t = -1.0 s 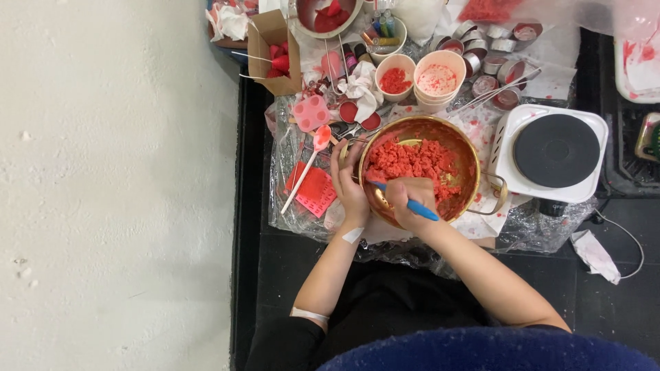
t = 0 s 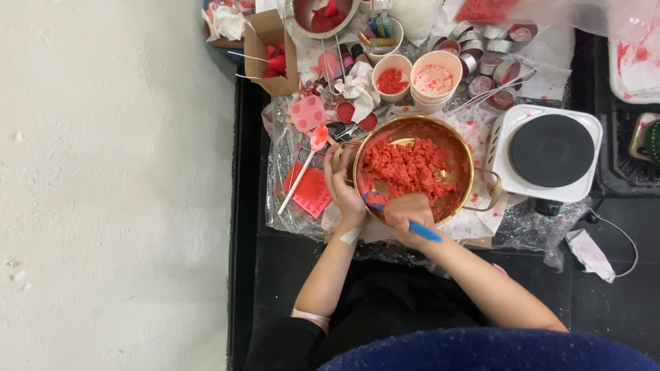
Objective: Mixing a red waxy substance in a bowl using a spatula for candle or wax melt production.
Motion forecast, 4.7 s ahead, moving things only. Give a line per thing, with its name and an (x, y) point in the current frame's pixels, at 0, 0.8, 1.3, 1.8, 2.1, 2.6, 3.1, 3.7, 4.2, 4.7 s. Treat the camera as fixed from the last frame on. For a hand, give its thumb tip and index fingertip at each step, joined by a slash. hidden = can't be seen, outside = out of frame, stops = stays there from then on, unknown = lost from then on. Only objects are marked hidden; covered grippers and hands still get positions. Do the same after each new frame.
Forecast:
blue spatula: (404, 222) (407, 198) (423, 154) (473, 142) (432, 171) (460, 125) (455, 123) (444, 120) (430, 120) (434, 127)
right hand: (394, 212)/(403, 225) (400, 194)/(396, 204) (433, 130)/(413, 156) (457, 138)/(466, 132) (420, 175)/(420, 169) (444, 114)/(457, 119) (442, 116)/(445, 114) (426, 116)/(426, 116) (421, 113)/(423, 116) (420, 130)/(420, 131)

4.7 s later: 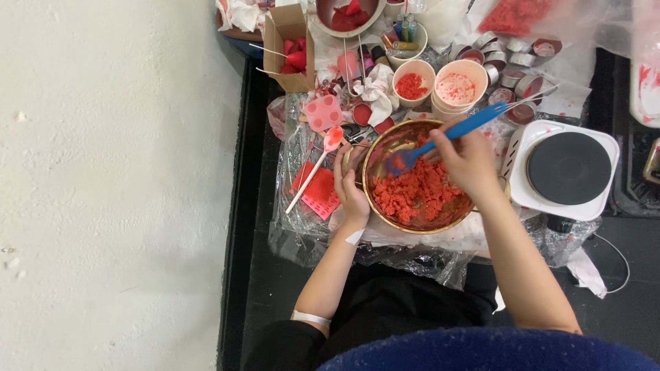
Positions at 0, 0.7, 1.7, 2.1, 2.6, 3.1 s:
blue spatula: (448, 135) (442, 121) (411, 132) (431, 133) (415, 149) (434, 169)
right hand: (433, 137)/(433, 138) (428, 127)/(437, 119) (396, 143)/(405, 133) (413, 139)/(426, 131) (399, 161)/(403, 154) (418, 171)/(416, 181)

